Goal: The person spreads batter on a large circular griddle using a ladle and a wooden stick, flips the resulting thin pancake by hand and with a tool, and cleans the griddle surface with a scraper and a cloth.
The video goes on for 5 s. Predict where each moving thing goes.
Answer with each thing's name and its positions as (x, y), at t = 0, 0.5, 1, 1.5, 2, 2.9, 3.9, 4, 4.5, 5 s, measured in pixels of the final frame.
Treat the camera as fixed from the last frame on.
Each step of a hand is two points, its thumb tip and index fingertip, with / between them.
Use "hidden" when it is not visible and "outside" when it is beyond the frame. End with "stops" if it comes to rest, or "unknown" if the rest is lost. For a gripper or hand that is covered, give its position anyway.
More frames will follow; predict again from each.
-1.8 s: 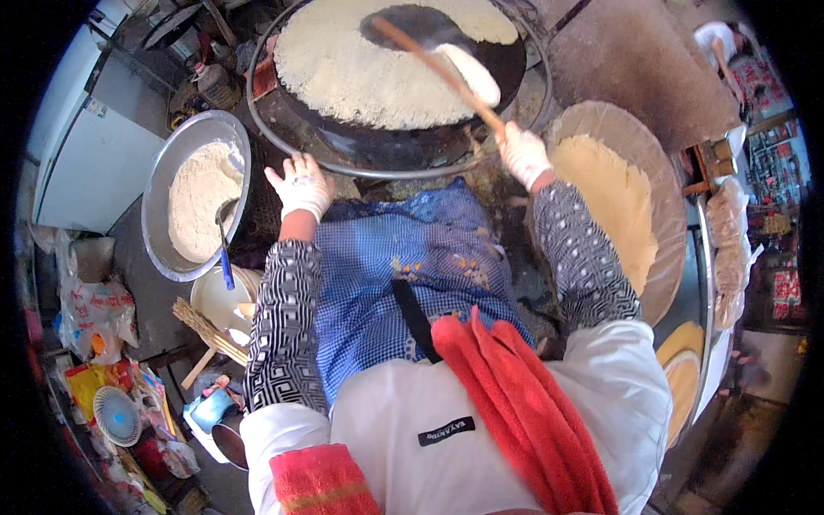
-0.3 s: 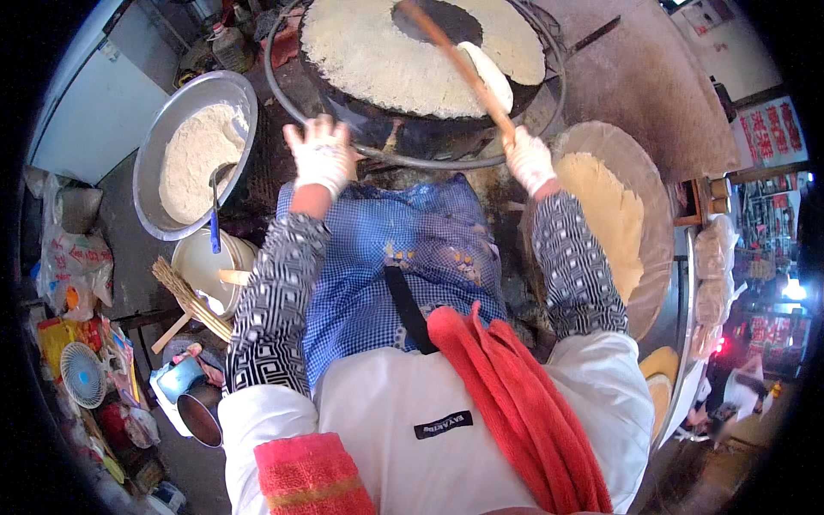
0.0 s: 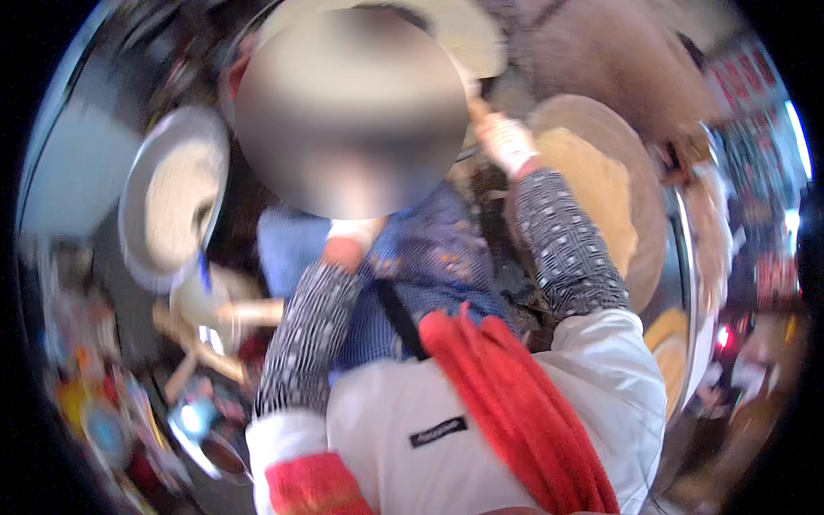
narrow wooden spreading stick: (478, 108) (425, 81) (431, 161) (400, 91) (389, 80) (433, 60) (432, 68) (405, 84) (441, 69) (422, 81)
large round rotating griddle with ring rail: (386, 58) (370, 57) (370, 63) (363, 65) (346, 72) (372, 59) (381, 70) (376, 66) stops
lump of white dough: (430, 70) (419, 70) (394, 87) (384, 70) (368, 61) (420, 47) (421, 50) (412, 51) (421, 45) (413, 50)
left hand: (382, 186)/(370, 171) (332, 190)/(312, 174) (342, 192)/(332, 170) (354, 189)/(339, 166) (325, 180)/(318, 177) (375, 180)/(364, 161) (318, 172)/(301, 153) (352, 178)/(336, 160) (361, 184)/(346, 164) (309, 171)/(296, 156)
right hand: (483, 127)/(490, 131) (466, 133)/(474, 139) (499, 216)/(508, 210) (456, 142)/(468, 142) (450, 121)/(461, 122) (489, 111)/(499, 108) (474, 117)/(487, 118) (472, 130)/(485, 128) (487, 119)/(498, 119) (490, 127)/(500, 125)

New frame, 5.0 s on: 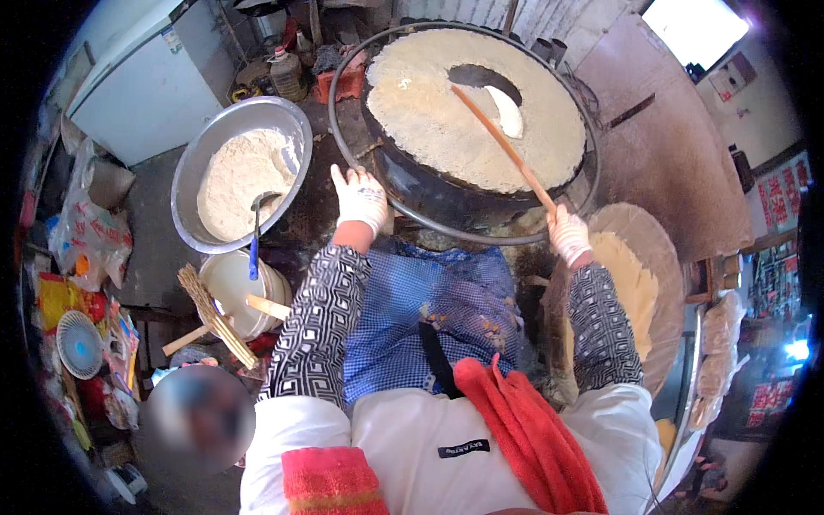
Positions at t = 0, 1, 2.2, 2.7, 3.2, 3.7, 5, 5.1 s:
narrow wooden spreading stick: (505, 147) (520, 147) (519, 157) (523, 134) (526, 174) (494, 152) (465, 199) (467, 198)
metal ladle with blue handle: (256, 232) (256, 232) (256, 232) (256, 232) (256, 232) (256, 232) (257, 184) (294, 160)
lump of white dough: (507, 113) (508, 107) (517, 112) (523, 104) (522, 98) (493, 83) (485, 111) (488, 112)
left hand: (373, 193)/(364, 173) (390, 215)/(378, 187) (385, 221)/(382, 208) (342, 177)/(341, 175) (364, 195)/(360, 194) (442, 306)/(443, 271) (262, 238)/(254, 222) (287, 223)/(277, 203)
right hand: (553, 212)/(562, 213) (553, 210)/(562, 212) (551, 222)/(558, 224) (543, 193)/(543, 214) (527, 220)/(527, 212) (493, 195)/(494, 188) (448, 247)/(454, 235) (449, 245)/(455, 233)

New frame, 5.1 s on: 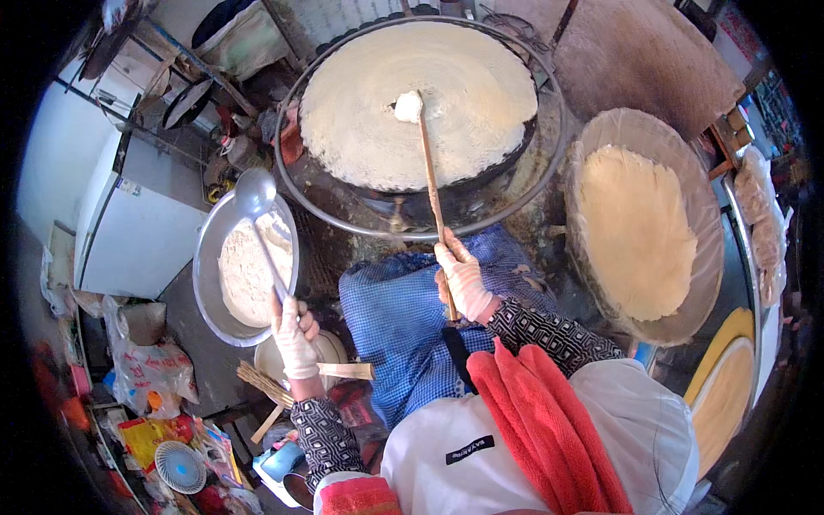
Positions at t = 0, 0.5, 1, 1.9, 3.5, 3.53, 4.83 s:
narrow wooden spreading stick: (434, 196) (485, 180) (432, 142) (435, 125) (461, 112) (459, 113) (437, 161)
metal ladle with blue handle: (266, 247) (387, 112) (411, 126) (281, 306) stops
lump of white dough: (408, 107) (440, 100) (401, 86) (272, 284) hidden hidden hidden
left hand: (290, 299)/(276, 285) (401, 169)/(378, 147) (428, 142)/(433, 146) (279, 321)/(283, 324) (436, 245)/(428, 230) (431, 246)/(424, 229) (455, 243)/(448, 227)
right hand: (438, 248)/(441, 232) (487, 246)/(485, 232) (469, 225)/(464, 210) (500, 163)/(492, 144) (498, 167)/(494, 147) (495, 168)/(492, 148) (496, 217)/(509, 214)

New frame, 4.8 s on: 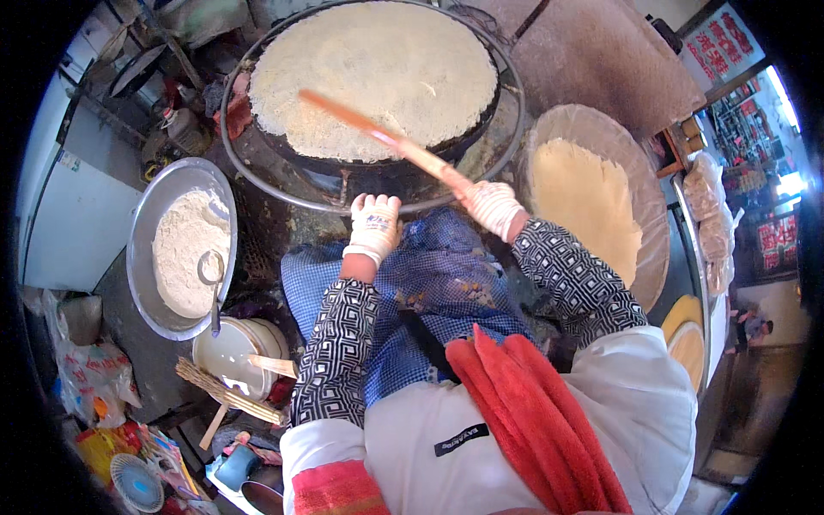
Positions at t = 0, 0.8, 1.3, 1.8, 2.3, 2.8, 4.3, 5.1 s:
narrow wooden spreading stick: (386, 138) (479, 52) (383, 119) (267, 352) hidden hidden hidden hidden
broad flat wooden scraper stick: (272, 366) (272, 366) (272, 366) (272, 366) (288, 357) (267, 197) (380, 142) (447, 193)
left hand: (399, 224)/(393, 207) (270, 194)/(272, 195) (329, 210)/(326, 217) (433, 368)/(442, 334) (351, 400)/(338, 370) (245, 318)/(197, 298) (363, 137)/(351, 98) (440, 214)/(430, 152)
right hand: (444, 197)/(457, 196) (500, 98)/(502, 88) (434, 184)/(429, 167) (315, 329)/(295, 319) (347, 335)/(366, 345) (431, 326)/(414, 313) (437, 212)/(427, 201) (500, 315)/(497, 288)

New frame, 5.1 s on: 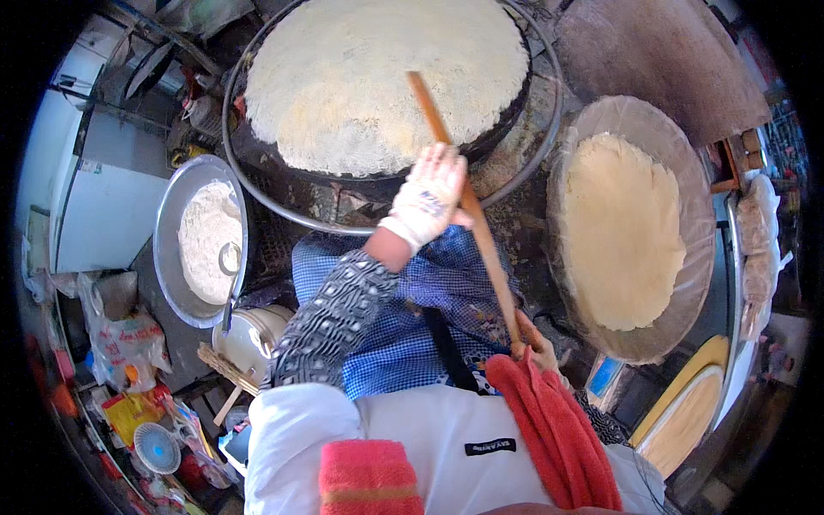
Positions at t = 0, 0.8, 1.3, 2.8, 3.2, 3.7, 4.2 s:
broad flat wooden scraper stick: (469, 203) (468, 164) (331, 193) (372, 170) (343, 178) (321, 203) (526, 198)
left hand: (459, 226)/(451, 154) (460, 147)/(453, 95) (295, 206)/(273, 178) (348, 158)/(336, 114) (304, 224)/(284, 197) (415, 265)/(407, 239) (514, 205)/(519, 135)
right hand: (510, 343)/(514, 311) (485, 273)/(489, 247) (414, 275)/(412, 238) (435, 264)/(428, 239) (433, 261)/(427, 226) (419, 276)/(416, 242) (516, 332)/(525, 304)

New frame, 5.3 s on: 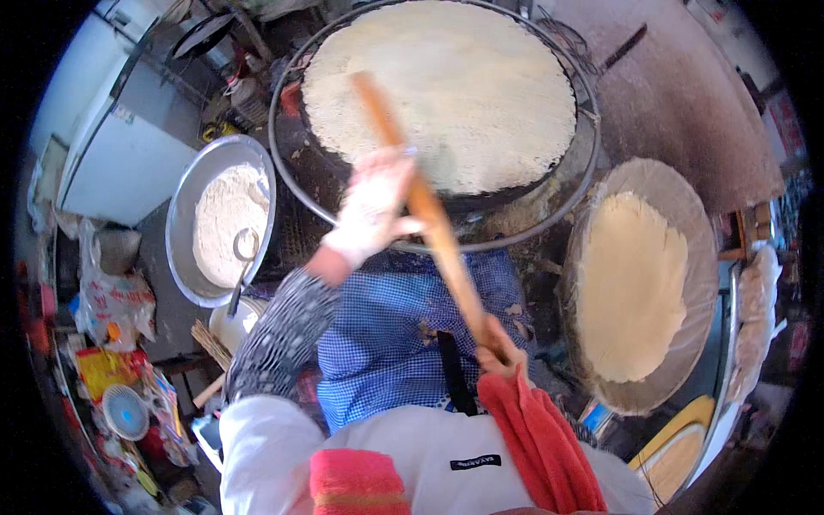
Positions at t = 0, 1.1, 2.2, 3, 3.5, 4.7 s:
broad flat wooden scraper stick: (430, 216) (346, 194) (409, 229) (504, 163) (425, 191) (293, 366)
large round rotating griddle with ring rail: (438, 100) (435, 100) (433, 104) (433, 104) (433, 104) (411, 116)
left hand: (429, 231)/(411, 158) (366, 239)/(355, 220) (399, 228)/(392, 181) (493, 155)/(490, 112) (417, 200)/(392, 151) (481, 339)/(474, 322)
right hand: (479, 351)/(489, 320) (420, 283)/(420, 250) (461, 341)/(457, 310) (546, 253)/(529, 238) (497, 280)/(488, 256) (394, 366)/(375, 342)

